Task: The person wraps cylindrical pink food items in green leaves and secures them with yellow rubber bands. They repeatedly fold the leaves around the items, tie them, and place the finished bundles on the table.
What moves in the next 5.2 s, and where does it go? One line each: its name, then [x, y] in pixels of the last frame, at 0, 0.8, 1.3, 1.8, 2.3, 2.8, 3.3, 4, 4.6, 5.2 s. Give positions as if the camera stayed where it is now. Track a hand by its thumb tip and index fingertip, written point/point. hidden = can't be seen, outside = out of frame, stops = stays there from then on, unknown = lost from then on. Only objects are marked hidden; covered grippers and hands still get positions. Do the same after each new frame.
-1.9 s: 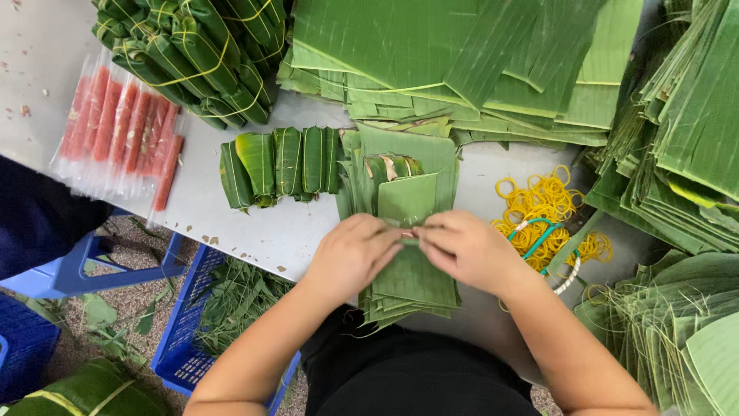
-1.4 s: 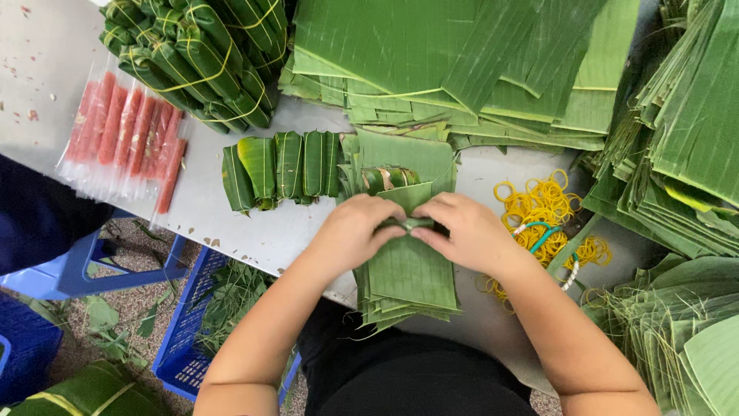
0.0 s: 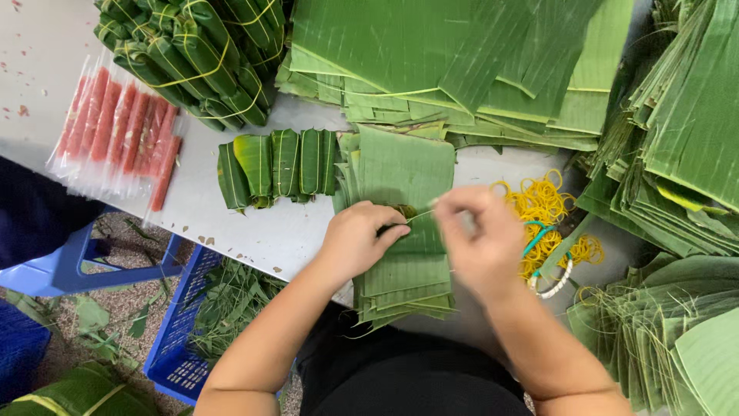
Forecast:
banana leaf wrap: [413, 232] [405, 231] [405, 215] [404, 182] [402, 153] [402, 240] [409, 269] [408, 295] [423, 274] [422, 292]
left hand: [401, 234]/[402, 225] [396, 250]/[397, 231] [397, 228]/[395, 211] [398, 197]/[398, 175] [400, 168]/[395, 134] [393, 247]/[404, 218] [396, 306]/[390, 212] [388, 301]/[415, 251] [413, 330]/[405, 245] [423, 325]/[403, 252]
right hand: [436, 203]/[444, 197] [411, 250]/[413, 229] [412, 230]/[412, 203] [417, 196]/[414, 171] [412, 169]/[415, 139] [414, 282]/[411, 216] [418, 308]/[405, 227] [391, 302]/[382, 289] [434, 239]/[419, 234] [420, 250]/[412, 241]

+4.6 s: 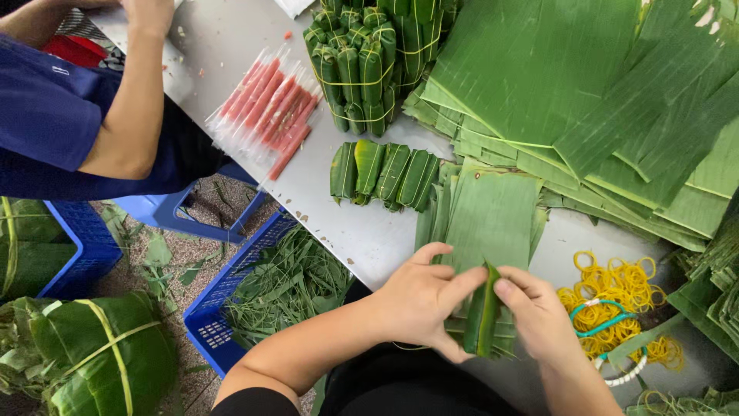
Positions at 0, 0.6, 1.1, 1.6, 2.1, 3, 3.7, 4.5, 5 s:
banana leaf wrap: [483, 310] [482, 325] [467, 289] [461, 299] [448, 281] [429, 259] [384, 237] [454, 260] [438, 289]
yellow rubber band: hidden hidden hidden [498, 272] [488, 275] [468, 281] [495, 260] [442, 250] [435, 296]
left hand: [463, 357]/[483, 273] [473, 356]/[482, 278] [469, 343]/[466, 250] [447, 348]/[468, 258] [433, 319]/[460, 244] [387, 276]/[462, 246] [421, 238]/[419, 211] [431, 258]/[462, 229] [464, 312]/[437, 242]
right hand: [500, 283]/[484, 274] [488, 286]/[482, 275] [591, 259]/[597, 247] [514, 282]/[519, 275] [580, 274]/[589, 271] [483, 287]/[483, 284] [579, 248]/[577, 268] [459, 311]/[466, 300] [468, 270]/[481, 226]

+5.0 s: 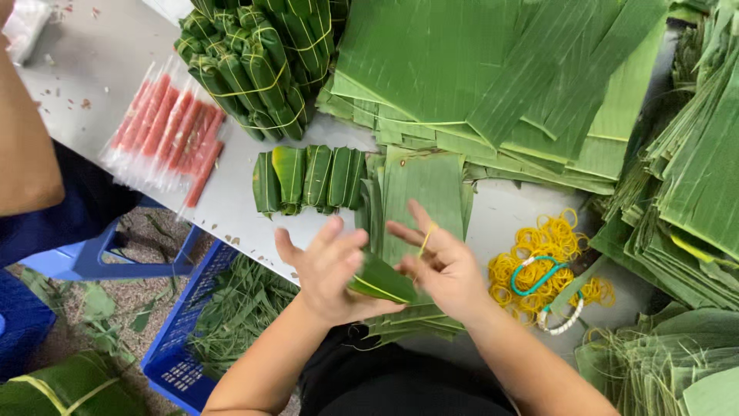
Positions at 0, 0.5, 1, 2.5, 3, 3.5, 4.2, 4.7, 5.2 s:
banana leaf wrap: [381, 280] [400, 262] [354, 270] hidden hidden hidden hidden hidden hidden
bunch of leaf-wrapped rolls: [308, 179] [308, 179] [308, 179] [354, 155] [414, 205] [416, 219] [279, 334] [272, 307] [270, 307]
yellow rubber band: [379, 288] [388, 262] [359, 272] hidden hidden hidden hidden hidden hidden
left hand: [408, 297]/[357, 240] [412, 304]/[396, 210] [352, 317]/[356, 223] [373, 193]/[307, 104] [431, 263]/[379, 147] [420, 294]/[367, 166] [321, 344]/[266, 292] [316, 321]/[234, 300] [313, 323]/[232, 300]
right hand: [409, 252]/[416, 202] [412, 279]/[403, 232] [380, 248]/[363, 242] [362, 218]/[410, 74] [405, 267]/[466, 153] [417, 286]/[449, 169] [334, 358]/[261, 273] [358, 279]/[329, 229] [539, 236]/[549, 238]

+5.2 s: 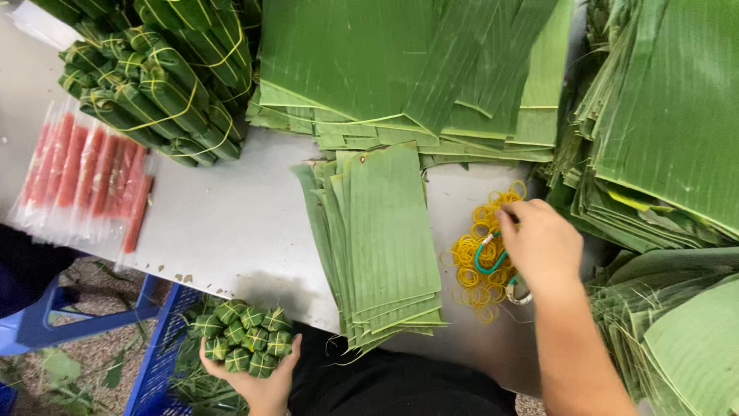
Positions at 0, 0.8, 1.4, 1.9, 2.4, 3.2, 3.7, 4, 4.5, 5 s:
bunch of leaf-wrapped rolls: [246, 336] [249, 329] [252, 323] [250, 327] [248, 322] [285, 224] [383, 206] [377, 202] [379, 199] [379, 207]
yellow rubber band: hidden hidden [246, 339] [246, 337] [271, 342] hidden hidden hidden hidden hidden
left hand: [295, 342]/[203, 337] [297, 343]/[217, 322] [300, 327]/[214, 323] [299, 327]/[214, 330] [294, 328]/[212, 339] [304, 264]/[256, 193] [393, 243]/[362, 172] [383, 243]/[357, 180] stops
right hand: [498, 215]/[507, 215] [191, 357]/[188, 348] [266, 317]/[265, 315] [195, 294]/[199, 291] [297, 295]/[264, 297] [305, 264]/[295, 182] [397, 241]/[387, 159] [404, 239]/[389, 211] [398, 232]/[412, 208] [401, 235]/[402, 161]

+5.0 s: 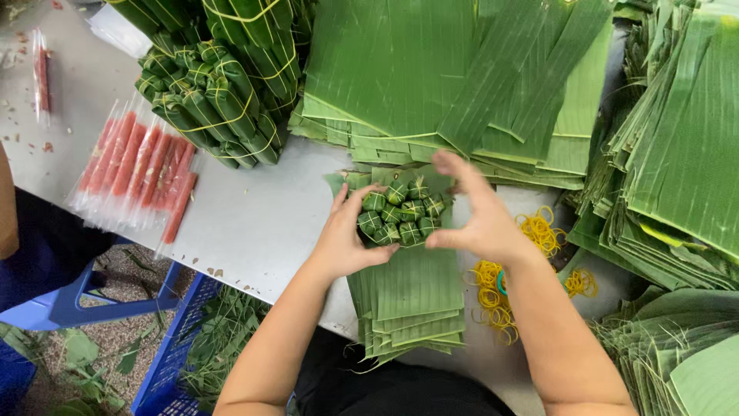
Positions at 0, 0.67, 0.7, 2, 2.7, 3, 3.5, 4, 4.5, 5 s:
bunch of leaf-wrapped rolls: [400, 215] [408, 217] [406, 217] [401, 218] [106, 41] [143, 43] [144, 29] stops
yellow rubber band: hidden hidden hidden hidden [165, 67] [188, 58] stops
stack of pale cut leaves: [404, 266] [404, 266] [404, 266] [404, 266] [404, 266] [404, 266] [404, 266] [401, 248] [396, 252] [414, 315]
left hand: [395, 251]/[382, 186] [378, 224]/[370, 188] [376, 219]/[369, 190] [404, 260]/[350, 199] [167, 91]/[0, 22] [181, 86]/[101, 10] [155, 86]/[24, 25] [431, 351]/[445, 293] [359, 269]/[365, 253] [349, 283]/[353, 263]
right hand: [420, 243]/[427, 173] [414, 248]/[417, 184] [413, 242]/[416, 187] [421, 214]/[421, 180] [439, 239]/[421, 217] [445, 222]/[433, 213] [464, 205]/[455, 194] [439, 149]/[464, 101] [412, 271]/[427, 227] [409, 271]/[419, 221]

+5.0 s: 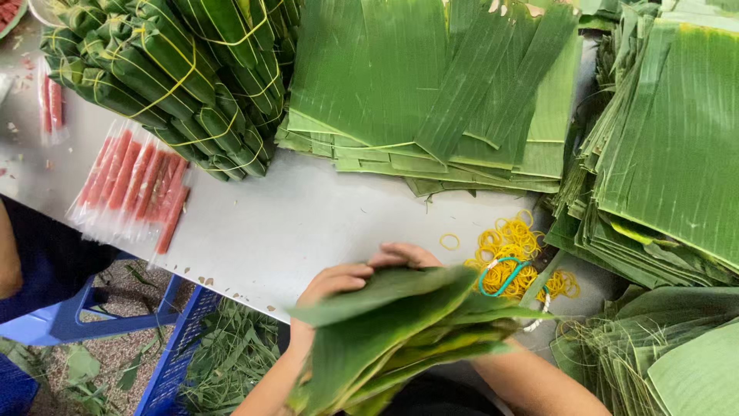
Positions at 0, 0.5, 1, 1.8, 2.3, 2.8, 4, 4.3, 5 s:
stack of pale cut leaves: [398, 329] [344, 239] [374, 267] stops
dark green leaf strips: [494, 83] [494, 83] [492, 67] [387, 95] [199, 203] [252, 240] [303, 258] [291, 250] [291, 223]
narrow leaf strip: hidden hidden hidden [506, 110] [432, 132] [377, 149] hidden hidden hidden
left hand: [339, 297]/[343, 278] [356, 303]/[351, 277] [369, 313]/[329, 268] [328, 210]/[355, 192] [267, 209]/[292, 208] [318, 260]/[344, 272] [295, 250]/[299, 237] [306, 245]/[298, 230] [339, 245]/[338, 232]
right hand: [398, 283]/[408, 234] [425, 213]/[412, 194] [450, 141]/[457, 114] [421, 199]/[402, 179] [423, 238]/[415, 225] [414, 248]/[399, 253] [369, 294]/[353, 292] [379, 302]/[366, 289] [339, 281]/[329, 253]

